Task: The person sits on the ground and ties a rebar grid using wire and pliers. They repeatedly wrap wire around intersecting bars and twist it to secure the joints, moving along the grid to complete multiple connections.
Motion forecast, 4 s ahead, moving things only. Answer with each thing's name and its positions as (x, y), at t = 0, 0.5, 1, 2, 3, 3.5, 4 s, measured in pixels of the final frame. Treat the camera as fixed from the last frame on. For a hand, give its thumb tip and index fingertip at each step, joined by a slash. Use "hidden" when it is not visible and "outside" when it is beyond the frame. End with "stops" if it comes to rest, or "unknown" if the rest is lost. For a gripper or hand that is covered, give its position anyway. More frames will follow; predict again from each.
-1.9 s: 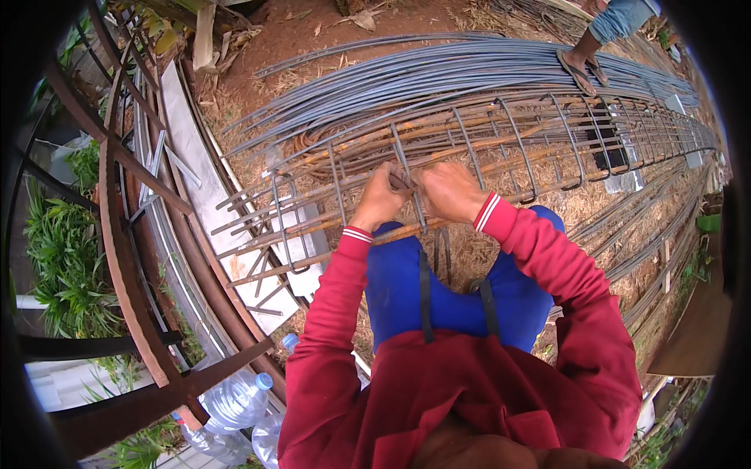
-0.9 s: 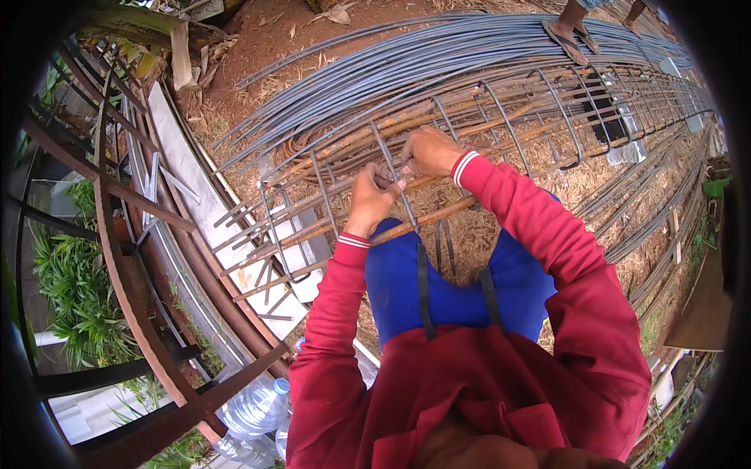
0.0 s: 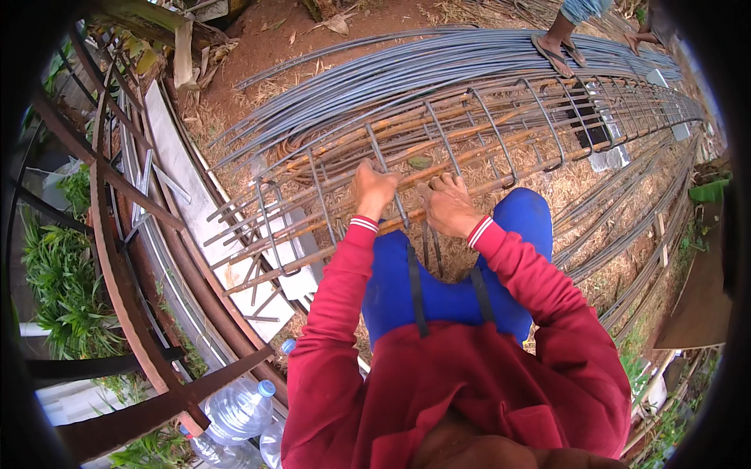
thin tie wire: (397, 188) (403, 191) (405, 190) (398, 177) (406, 175) (390, 178) (370, 181)
left hand: (395, 174)/(379, 171) (398, 172)/(380, 171) (396, 169)/(379, 165) (397, 188)/(399, 173) (398, 183)/(399, 180) (396, 187)/(398, 179) (391, 188)/(368, 169)
right hand: (428, 209)/(423, 186) (415, 206)/(416, 194) (412, 194)/(408, 190) (416, 176)/(420, 172) (422, 176)/(420, 171) (410, 169)/(404, 168) (391, 181)/(386, 177)

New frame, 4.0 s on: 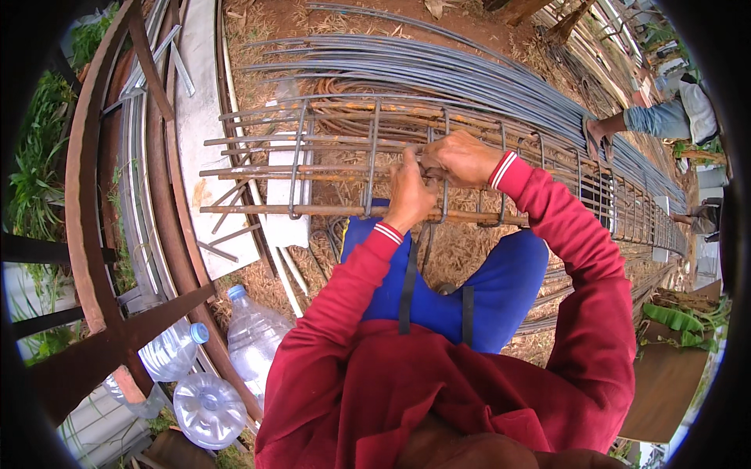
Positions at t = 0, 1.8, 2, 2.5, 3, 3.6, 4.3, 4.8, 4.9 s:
rusty long-handled pliers: (426, 240) (427, 238) (425, 237) (469, 265) (513, 187) (495, 154) (489, 187) (496, 179) (495, 176)
thin tie wire: (424, 163) (447, 179) (447, 179) (447, 179) (447, 179) (447, 179) (447, 179) hidden hidden
left hand: (431, 178)/(419, 150) (442, 188)/(435, 174) (425, 203)/(419, 187) (450, 248)/(448, 254) (471, 215)/(492, 202) (478, 176)/(488, 179) (473, 181)/(489, 195) (463, 164)/(478, 156) (462, 162)/(478, 152)
right hand: (439, 173)/(436, 167) (420, 247)/(432, 250) (415, 247)/(432, 243) (483, 288)/(485, 273) (543, 195)/(540, 185) (515, 165)/(504, 139) (511, 197)/(524, 199) (506, 189)/(531, 203) (502, 183)/(529, 199)

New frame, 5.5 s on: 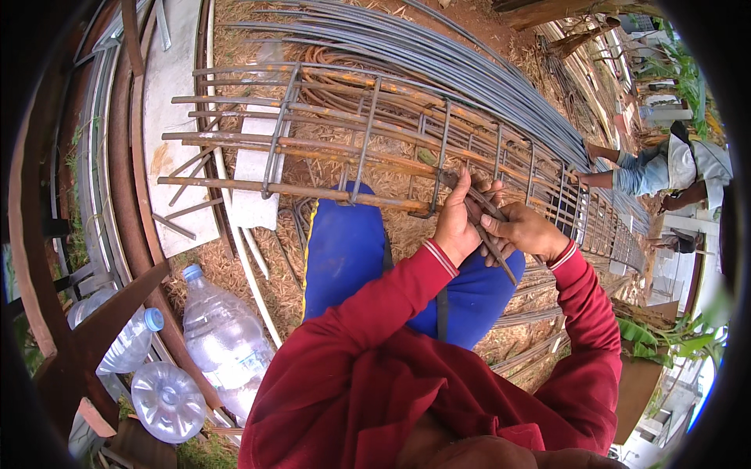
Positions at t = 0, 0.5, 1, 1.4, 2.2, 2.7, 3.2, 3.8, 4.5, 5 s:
rusty long-handled pliers: (483, 218) (483, 181) (491, 190) (469, 217) (484, 217) (491, 181) (479, 217) (487, 219) (496, 198) (482, 198)
left hand: (462, 172)/(479, 179) (451, 152)/(470, 148) (453, 153)/(470, 167) (463, 189)/(471, 194) (469, 181)/(486, 183) (452, 154)/(476, 155) (470, 173)/(473, 190) (462, 166)/(481, 181) (468, 158)/(486, 179) (452, 153)/(469, 174)
right hand: (483, 218)/(489, 242) (503, 177)/(522, 152) (521, 208)/(524, 191) (479, 254)/(491, 233) (495, 224)/(490, 234) (502, 175)/(526, 180) (498, 248)/(508, 227) (496, 233)/(493, 250) (524, 213)/(525, 199) (506, 216)/(515, 201)

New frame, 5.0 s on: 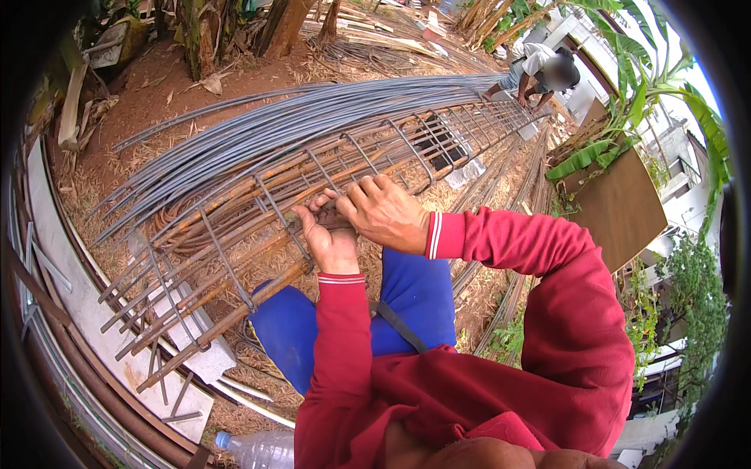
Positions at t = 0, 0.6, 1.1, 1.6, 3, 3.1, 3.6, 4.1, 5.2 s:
rusty long-handled pliers: (333, 217) (332, 196) (325, 192) (337, 201) (351, 220) (354, 231) (356, 247) (364, 237) (359, 243)
left hand: (289, 207)/(313, 208) (295, 200)/(308, 186) (294, 198)/(305, 172) (297, 203)/(313, 187) (313, 207)/(335, 203) (315, 213)/(333, 213) (330, 218)/(344, 227) (322, 223)/(344, 221) (322, 229)/(341, 230)
right hand: (358, 212)/(352, 196) (361, 185)/(349, 167) (354, 180)/(330, 156) (367, 187)/(358, 177) (367, 228)/(398, 229) (368, 244)/(394, 253) (372, 260)/(384, 268) (384, 242)/(405, 257) (378, 257)/(400, 269)

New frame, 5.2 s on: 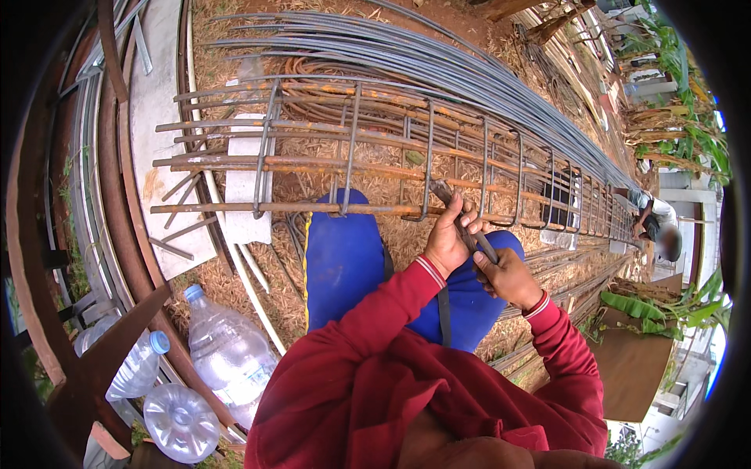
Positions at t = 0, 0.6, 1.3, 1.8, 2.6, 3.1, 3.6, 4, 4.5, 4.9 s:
rusty long-handled pliers: (469, 230) (487, 203) (489, 208) (483, 212) (483, 214) (474, 219) (476, 231) (458, 248) (499, 244) (505, 199)
thin tie wire: hidden hidden hidden hidden hidden hidden hidden (457, 211) (403, 221) (394, 216)
left hand: (451, 193)/(464, 207) (460, 163)/(472, 182) (458, 169)/(472, 187) (455, 177)/(474, 187) (454, 175)/(469, 185) (451, 182)/(464, 188) (482, 190)/(487, 198) (461, 208)/(459, 200) (404, 159)/(398, 159) (410, 218)/(407, 213)
right hand: (474, 254)/(481, 278) (507, 228)/(523, 199) (507, 237)/(523, 202) (494, 239)/(500, 252) (495, 231)/(500, 256) (491, 239)/(488, 250) (456, 262)/(474, 240) (443, 271)/(435, 249) (486, 265)/(491, 240) (489, 228)/(510, 210)

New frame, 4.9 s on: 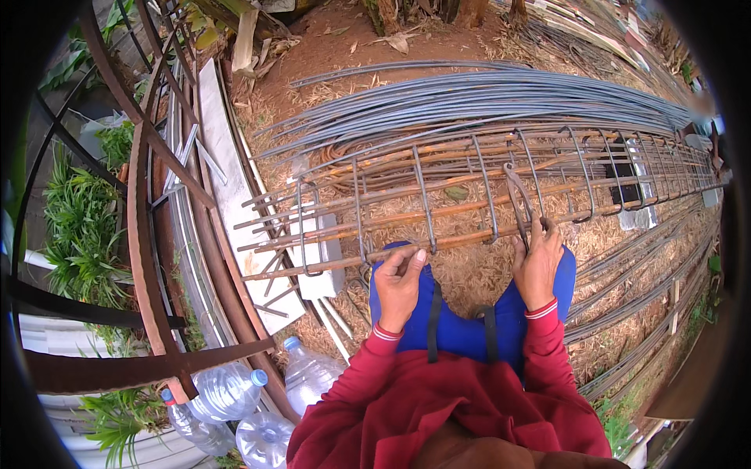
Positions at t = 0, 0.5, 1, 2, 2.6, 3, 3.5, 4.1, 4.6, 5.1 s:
thin tie wire: (408, 256) (435, 280) (425, 271) (407, 245) (373, 253) (372, 222) (366, 200) (366, 205) (362, 198) (352, 189)
left hand: (421, 254)/(422, 250) (383, 330)/(379, 336) (363, 389)/(364, 396) (362, 431)/(361, 433) (370, 234)/(377, 239) (363, 212)/(368, 219) (346, 194)/(344, 189) (342, 181)/(345, 192) (356, 207)/(350, 196) (352, 187)/(349, 194)
right hand: (518, 240)/(532, 213) (433, 289)/(428, 289) (425, 298)/(421, 297) (418, 261)/(413, 255) (379, 249)/(374, 257) (391, 230)/(394, 232) (396, 212)/(401, 211) (386, 217)/(386, 224) (374, 208)/(377, 215) (363, 197)/(372, 207)

